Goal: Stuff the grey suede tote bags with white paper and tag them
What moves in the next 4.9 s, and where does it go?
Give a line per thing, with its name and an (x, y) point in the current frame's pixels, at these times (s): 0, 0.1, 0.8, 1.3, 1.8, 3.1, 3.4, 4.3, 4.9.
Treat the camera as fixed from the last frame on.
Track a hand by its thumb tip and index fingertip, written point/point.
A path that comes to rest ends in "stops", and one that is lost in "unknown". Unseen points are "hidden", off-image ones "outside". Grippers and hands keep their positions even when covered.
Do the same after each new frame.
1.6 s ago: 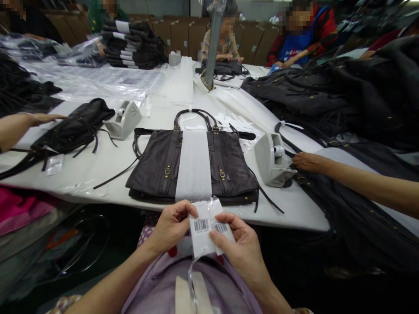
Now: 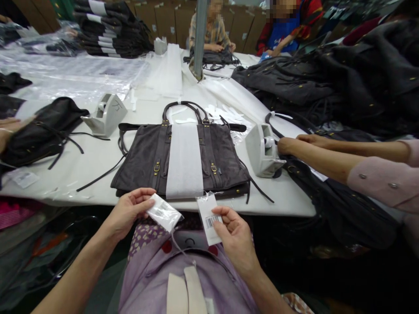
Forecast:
white barcode hang tag: (164, 213) (163, 211) (214, 205) (274, 125) hidden hidden hidden hidden hidden
white barcode hang tag: (211, 219) (210, 219) (227, 215) hidden hidden hidden hidden hidden hidden
left hand: (158, 201)/(157, 192) (154, 207)/(152, 194) (215, 215)/(210, 214) (167, 177)/(165, 163) (160, 182)/(156, 169) (134, 176)/(133, 177) (134, 179)/(133, 178) (128, 182)/(128, 182) (129, 181)/(125, 180)
right hand: (211, 219)/(213, 212) (209, 218)/(212, 211) (223, 206)/(224, 199) (280, 119)/(283, 113) unknown

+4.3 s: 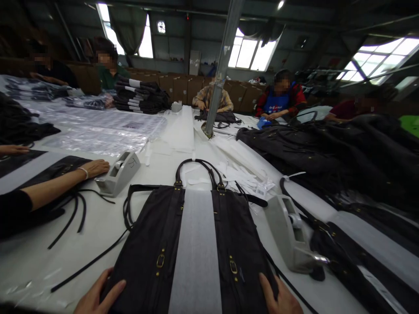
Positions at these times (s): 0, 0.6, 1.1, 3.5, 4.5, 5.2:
dark grey suede tote bag with white paper band: (196, 251) (195, 255) (199, 268) (190, 249) (196, 260) (195, 253)
left hand: (120, 278)/(119, 268) (122, 274)/(116, 262) (154, 255)/(142, 228) unknown
right hand: (264, 276)/(263, 279) (267, 280)/(265, 281) (270, 285)/(269, 274) (242, 261)/(233, 249) (270, 308)/(265, 302) (274, 313)/(262, 290)

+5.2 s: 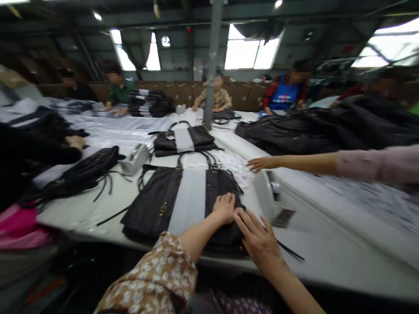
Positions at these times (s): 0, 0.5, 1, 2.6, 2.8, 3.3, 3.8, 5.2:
dark grey suede tote bag with white paper band: (190, 202) (189, 205) (197, 209) (199, 213) stops
white barcode hang tag: hidden hidden hidden hidden (246, 163) (218, 156) hidden hidden
left hand: (240, 208)/(234, 195) (159, 174)/(153, 170) (161, 175)/(157, 178) (186, 195)/(186, 183) (186, 195)/(186, 183) (188, 177)/(189, 174) (179, 175)/(182, 174) unknown
right hand: (245, 236)/(237, 221) (232, 244)/(232, 226) (232, 243)/(233, 226) (252, 164)/(252, 165) (253, 149)/(255, 154) (220, 139)/(220, 146) (177, 167)/(177, 180) unknown

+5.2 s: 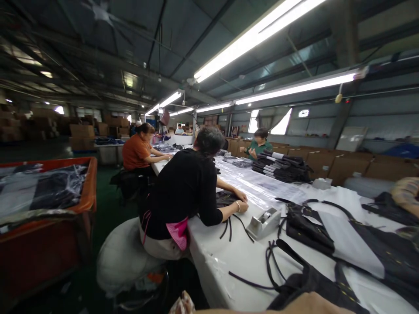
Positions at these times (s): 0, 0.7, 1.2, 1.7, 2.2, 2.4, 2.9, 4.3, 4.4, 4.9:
dark grey suede tote bag with white paper band: (327, 298) (327, 298) (327, 298) (327, 298) outside outside outside outside stops
white barcode hang tag: hidden hidden hidden hidden outside outside outside (334, 308) stops

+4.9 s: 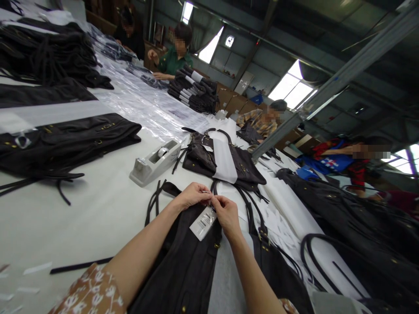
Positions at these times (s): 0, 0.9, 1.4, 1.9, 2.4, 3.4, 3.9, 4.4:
dark grey suede tote bag with white paper band: (229, 281) (229, 281) (229, 281) (229, 281) (229, 281) (229, 281) (231, 312) (234, 297)
white barcode hang tag: (203, 223) (204, 219) (227, 196) (217, 202) (212, 205) (209, 239) (200, 254) (198, 260)
left hand: (214, 196)/(211, 197) (210, 187)/(208, 184) (208, 190)/(197, 186) (216, 195)/(211, 180) (212, 206)/(216, 174) (202, 228)/(206, 208) (194, 228)/(193, 219) (184, 222)/(189, 220)
right hand: (212, 196)/(210, 200) (220, 228)/(205, 211) (226, 197)/(221, 192) (216, 197)/(218, 206) (213, 194)/(206, 195) (223, 231)/(220, 217) (207, 266)/(206, 241) (198, 217)/(191, 221)

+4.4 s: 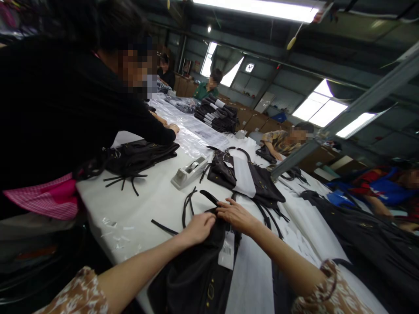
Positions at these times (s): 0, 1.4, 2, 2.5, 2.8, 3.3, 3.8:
dark grey suede tote bag with white paper band: (252, 283) (241, 296) (253, 305) outside (232, 297) (241, 313) (243, 313)
left hand: (214, 217)/(217, 218) (176, 261)/(181, 236) (173, 268)/(184, 253) (170, 266)/(178, 251) (169, 266)/(176, 249) (170, 266)/(177, 249) (176, 267)/(176, 240)
right hand: (223, 217)/(218, 220) (204, 211)/(207, 208) (201, 228)/(206, 214) outside outside outside outside

